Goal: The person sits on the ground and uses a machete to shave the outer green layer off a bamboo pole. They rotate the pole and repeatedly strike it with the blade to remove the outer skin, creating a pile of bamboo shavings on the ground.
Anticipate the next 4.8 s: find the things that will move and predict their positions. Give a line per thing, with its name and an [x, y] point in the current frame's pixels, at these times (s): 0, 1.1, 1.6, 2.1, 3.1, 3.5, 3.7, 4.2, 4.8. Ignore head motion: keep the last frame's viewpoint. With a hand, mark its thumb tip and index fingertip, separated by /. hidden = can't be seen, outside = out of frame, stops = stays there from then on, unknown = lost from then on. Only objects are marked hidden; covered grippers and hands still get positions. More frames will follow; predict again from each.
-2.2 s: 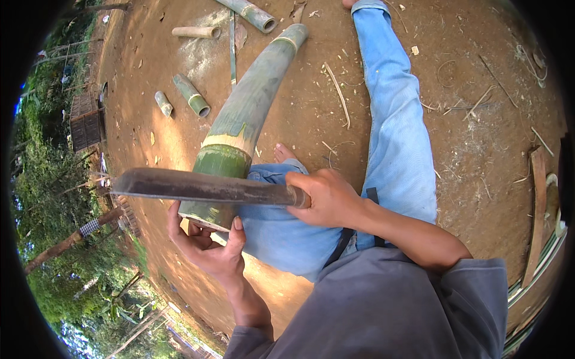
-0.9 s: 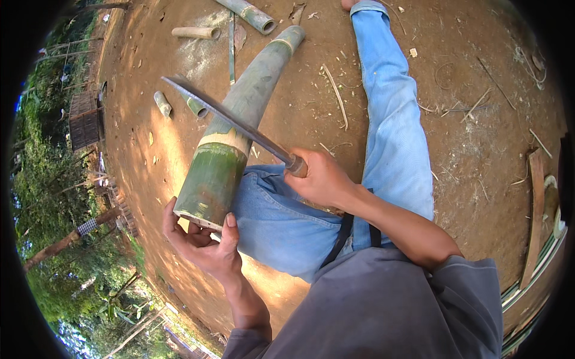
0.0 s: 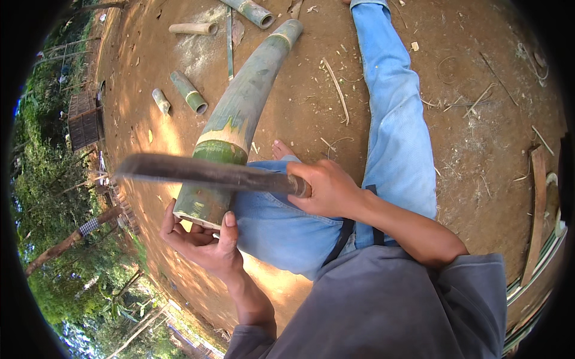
machete with reddish handle: [223, 177] [253, 107] [244, 118] [240, 122] [234, 135] [245, 121] [248, 119] [236, 128] [214, 180]
left hand: [228, 212]/[171, 205] [228, 215]/[171, 200] [237, 214]/[174, 196] [230, 211]/[171, 198] [214, 208]/[175, 198] [222, 211]/[173, 197] [238, 215]/[168, 194] [237, 211]/[171, 198] [229, 209]/[170, 199]
right hand: [290, 184]/[289, 171] [296, 155]/[298, 146] [288, 180]/[290, 166] [288, 184]/[285, 162] [285, 187]/[287, 173] [290, 171]/[291, 159] [294, 167]/[295, 157] [286, 176]/[285, 162] [281, 188]/[278, 172]

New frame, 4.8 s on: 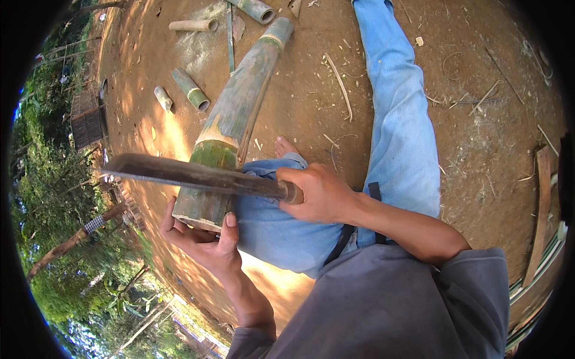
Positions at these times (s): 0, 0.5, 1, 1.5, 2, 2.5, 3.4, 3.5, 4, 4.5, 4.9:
large green bamboo pole: [228, 121] [227, 119] [227, 117] [227, 116] [231, 113] [234, 111] [213, 149] [211, 154] [212, 157] [219, 159] [222, 159]
machete with reddish handle: [214, 180] [212, 181] [215, 160] [227, 145] [240, 133] [242, 129] [217, 192] [218, 207] [221, 201] [226, 178] [230, 213]
left hand: [228, 211]/[169, 200] [223, 209]/[170, 202] [220, 204]/[171, 200] [229, 205]/[172, 198] [242, 211]/[175, 194] [247, 213]/[181, 189] [215, 247]/[159, 225] [219, 250]/[163, 230] [224, 252]/[176, 235] [228, 255]/[189, 238] [238, 252]/[195, 241]
right hand: [281, 187]/[279, 170] [282, 191]/[286, 179] [280, 187]/[283, 175] [290, 183]/[289, 167] [291, 181]/[293, 167] [295, 178]/[295, 165] [282, 218]/[285, 204] [283, 214]/[285, 199] [289, 217]/[286, 198] [290, 211]/[293, 197] [300, 216]/[295, 198]

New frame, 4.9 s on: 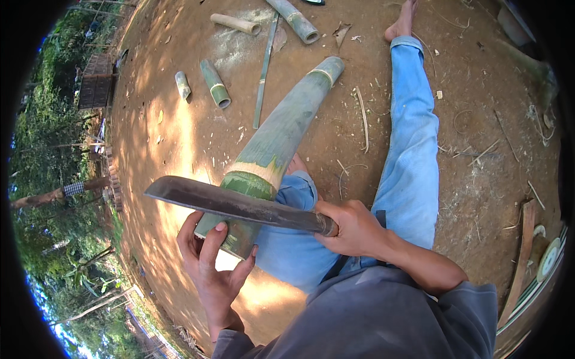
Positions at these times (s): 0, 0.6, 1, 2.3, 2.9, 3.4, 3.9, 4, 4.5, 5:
large green bamboo pole: [269, 151] [267, 153] [272, 150] [272, 154] [275, 156] [281, 158] [291, 153] [292, 156] [290, 157] [301, 159]
machete with reddish handle: [249, 208] [262, 167] [257, 186] [276, 159] [272, 193] [267, 190] [261, 201] [295, 148] [295, 152] [302, 164]
left hand: [254, 247]/[222, 223] [237, 246]/[236, 229] [232, 248]/[239, 230] [254, 242]/[198, 211] [256, 239]/[221, 210] [255, 238]/[221, 217] [262, 236]/[209, 201] [263, 238]/[215, 206] [253, 234]/[229, 215] [244, 241]/[257, 240]
right hand: [318, 225]/[317, 207] [314, 226]/[318, 211] [317, 224]/[322, 209] [317, 221]/[322, 206] [325, 224]/[329, 214] [319, 228]/[324, 214] [325, 230]/[327, 214] [325, 225]/[329, 209] [329, 221]/[333, 207] [338, 225]/[343, 213]

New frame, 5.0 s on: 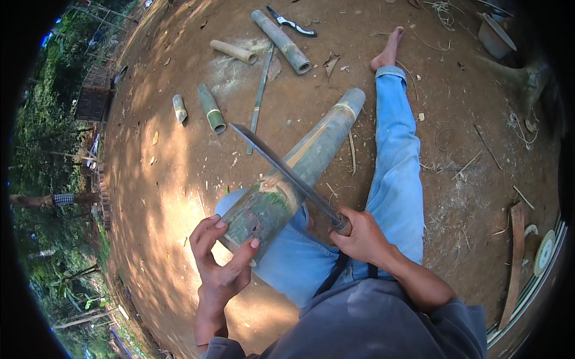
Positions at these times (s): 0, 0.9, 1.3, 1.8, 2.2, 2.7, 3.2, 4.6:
large green bamboo pole: [295, 173] [301, 179] [305, 176] [304, 166] [303, 160] [286, 145] [235, 133] [249, 188]
machete with reddish handle: [295, 180] [293, 195] [301, 183] [304, 175] [339, 130] [374, 120] [366, 152] [362, 169]
left hand: [242, 250]/[256, 245] [245, 258]/[273, 269] [246, 258]/[272, 269] [245, 259]/[259, 267] [234, 254]/[247, 256] [222, 228]/[194, 196] [138, 170]/[138, 168] [194, 245]/[202, 242]
right hand: [329, 235]/[333, 225] [341, 239]/[347, 229] [347, 223]/[351, 213] [353, 202]/[354, 194] [369, 160]/[371, 157] [374, 141]/[378, 147] [365, 186]/[371, 189] [364, 190]/[369, 192]

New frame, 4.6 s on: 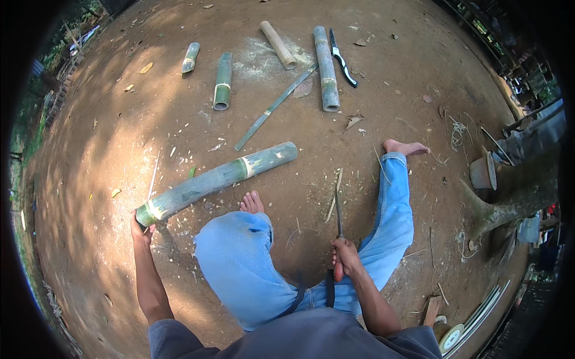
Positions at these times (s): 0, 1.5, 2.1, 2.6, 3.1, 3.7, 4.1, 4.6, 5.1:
large green bamboo pole: [216, 180] [220, 75] [260, 90] [280, 63] [324, 111] [306, 92] [307, 110] [310, 115] [331, 134]
machete with reddish handle: [339, 224] [331, 227] [338, 224] [338, 227] [344, 231] [355, 225] [380, 192] [376, 169] [344, 125]
left hand: [133, 209]/[141, 208] [231, 114]/[221, 81] [280, 65]/[248, 33] [295, 56]/[263, 17] [333, 114]/[307, 52] [317, 101]/[290, 44] [327, 120]/[291, 51] [331, 136]/[300, 64] [348, 166]/[329, 96]
right hand: [332, 242]/[335, 245] [324, 248]/[325, 251] [330, 242]/[329, 246] [329, 245]/[330, 249] [334, 249]/[335, 251] [342, 255]/[343, 252] [358, 246]/[357, 241] [381, 246]/[353, 232] [367, 220]/[342, 220]

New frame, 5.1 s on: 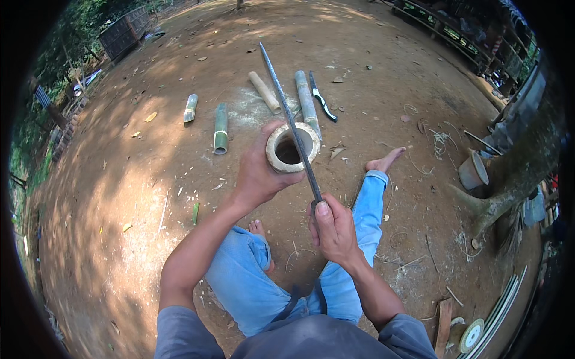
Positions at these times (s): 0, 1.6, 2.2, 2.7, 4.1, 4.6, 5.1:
large green bamboo pole: [291, 151] [314, 200] [317, 206] [317, 209] [318, 209] [316, 209] [324, 195]
machete with reddish handle: [296, 142] [323, 200] [325, 211] [326, 214] [322, 216] [314, 217] [321, 185]
left hand: [307, 171]/[286, 126] [325, 225]/[316, 185] [329, 232]/[322, 194] [331, 235]/[324, 199] [326, 236]/[321, 198] [307, 242]/[305, 194] unknown
right hand: [321, 202]/[310, 213] [342, 257]/[332, 266] [344, 266]/[336, 274] [342, 268]/[335, 275] [338, 269]/[333, 273] [334, 267]/[331, 269] [342, 240]/[340, 257]

